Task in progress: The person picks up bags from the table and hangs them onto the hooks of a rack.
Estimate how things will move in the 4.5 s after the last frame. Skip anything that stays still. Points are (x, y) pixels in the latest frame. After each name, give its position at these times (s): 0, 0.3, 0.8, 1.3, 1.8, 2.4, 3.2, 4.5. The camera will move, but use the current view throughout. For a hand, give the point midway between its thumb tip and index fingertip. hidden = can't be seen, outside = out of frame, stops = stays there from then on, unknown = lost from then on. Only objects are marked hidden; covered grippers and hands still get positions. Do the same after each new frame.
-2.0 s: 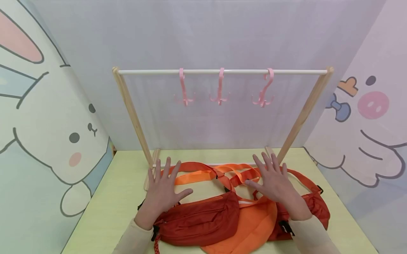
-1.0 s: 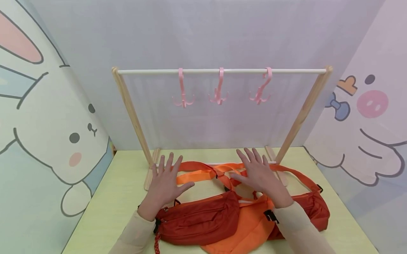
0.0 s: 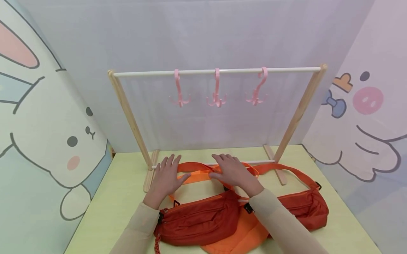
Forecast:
dark red waist bag with braided zipper pull: (200, 219) (200, 219) (200, 219) (199, 219) (199, 220) (198, 220) (194, 220) (193, 192)
left hand: (184, 167) (183, 165) (182, 165) (179, 169) (177, 172) (175, 171) (172, 163) (171, 135)
right hand: (211, 167) (207, 169) (204, 169) (207, 172) (209, 169) (210, 165) (218, 155) (213, 132)

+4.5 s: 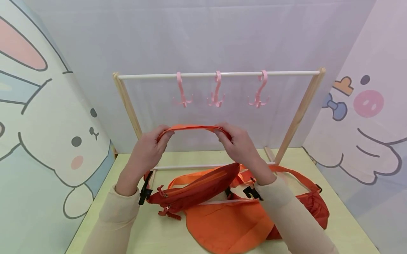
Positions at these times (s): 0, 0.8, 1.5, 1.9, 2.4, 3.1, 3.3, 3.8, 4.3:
dark red waist bag with braided zipper pull: (194, 190) (192, 173) (192, 162) (193, 160) (190, 165) (188, 161) stops
left hand: (173, 136) (163, 104) (162, 90) (166, 97) (168, 106) (169, 117) (169, 120) (168, 123) (167, 123)
right hand: (214, 133) (211, 117) (206, 111) (205, 113) (205, 116) (203, 123) stops

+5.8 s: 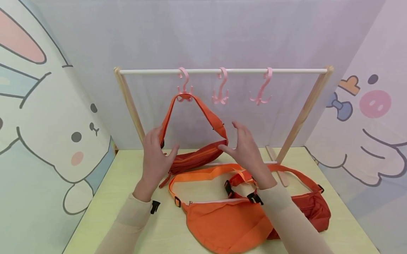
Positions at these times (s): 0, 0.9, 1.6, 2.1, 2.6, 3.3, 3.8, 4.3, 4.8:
left hand: (169, 136) (194, 163) (207, 177) (210, 179) (210, 179) (217, 176) (221, 172) (215, 164) (206, 153)
right hand: (226, 134) (232, 153) (232, 164) (233, 169) (234, 171) (237, 170) (236, 164) (235, 159) (236, 153)

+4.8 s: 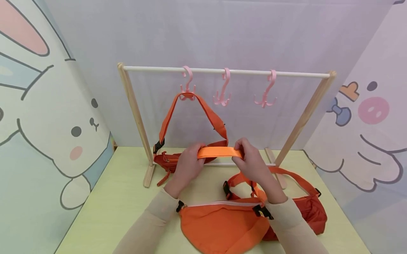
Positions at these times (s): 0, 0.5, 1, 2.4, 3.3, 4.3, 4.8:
bright orange waist bag: (224, 225) (224, 226) (226, 225) (223, 182) (222, 173) stops
left hand: (206, 152) (208, 144) (210, 140) (203, 98) (205, 91) (206, 89) (204, 98)
right hand: (236, 154) (221, 149) (223, 143) (243, 107) (241, 98) (241, 98) (239, 103)

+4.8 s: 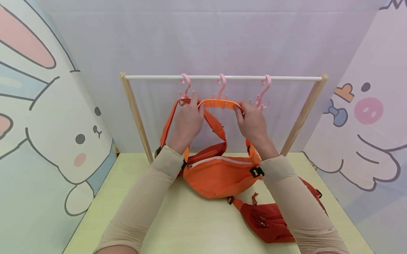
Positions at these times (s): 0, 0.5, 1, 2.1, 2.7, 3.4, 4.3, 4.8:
left hand: (202, 103) (203, 113) (200, 120) (199, 131) (201, 133) (200, 138) (197, 154) (204, 169)
right hand: (235, 107) (233, 109) (230, 115) (229, 123) (231, 126) (236, 132) (258, 147) (268, 159)

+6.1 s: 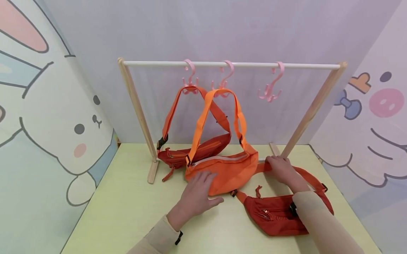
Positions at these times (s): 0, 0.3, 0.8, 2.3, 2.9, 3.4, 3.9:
left hand: (221, 189) (221, 190) (221, 192) (222, 189) (234, 175) (249, 164) (244, 153)
right hand: (268, 170) (270, 172) (279, 162) (295, 148) (278, 150) (259, 152) (256, 152)

